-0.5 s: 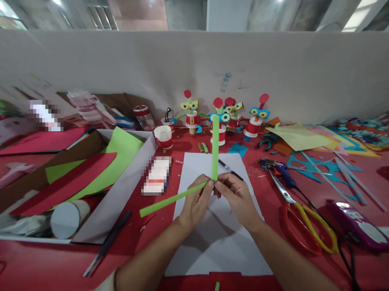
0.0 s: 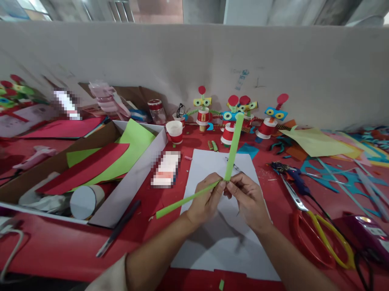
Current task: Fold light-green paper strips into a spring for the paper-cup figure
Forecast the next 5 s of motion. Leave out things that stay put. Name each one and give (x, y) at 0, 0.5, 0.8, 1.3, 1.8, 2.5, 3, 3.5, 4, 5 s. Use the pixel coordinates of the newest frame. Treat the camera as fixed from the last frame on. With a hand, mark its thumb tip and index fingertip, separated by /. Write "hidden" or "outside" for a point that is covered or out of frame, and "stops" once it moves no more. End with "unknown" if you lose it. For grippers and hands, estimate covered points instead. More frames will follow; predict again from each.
joined light-green paper strips: (226, 179) (226, 177) (225, 176) (228, 178) (228, 180) (225, 175) (213, 170) (219, 173) stops
left hand: (224, 183)/(226, 195) (225, 179)/(224, 192) (224, 177)/(222, 189) (226, 180)/(228, 190) (227, 184)/(226, 193) (226, 179)/(219, 181) (220, 171)/(214, 177) (222, 176)/(220, 180) (225, 180)/(223, 175) (220, 176)/(217, 174)
right hand: (228, 184)/(228, 188) (226, 181)/(223, 179) (225, 182)/(222, 178) (228, 182)/(227, 182) (226, 183)/(227, 185) (226, 181)/(226, 181) (235, 158)/(218, 169) (224, 172)/(216, 174) (222, 173)/(219, 173) (220, 175)/(220, 178)

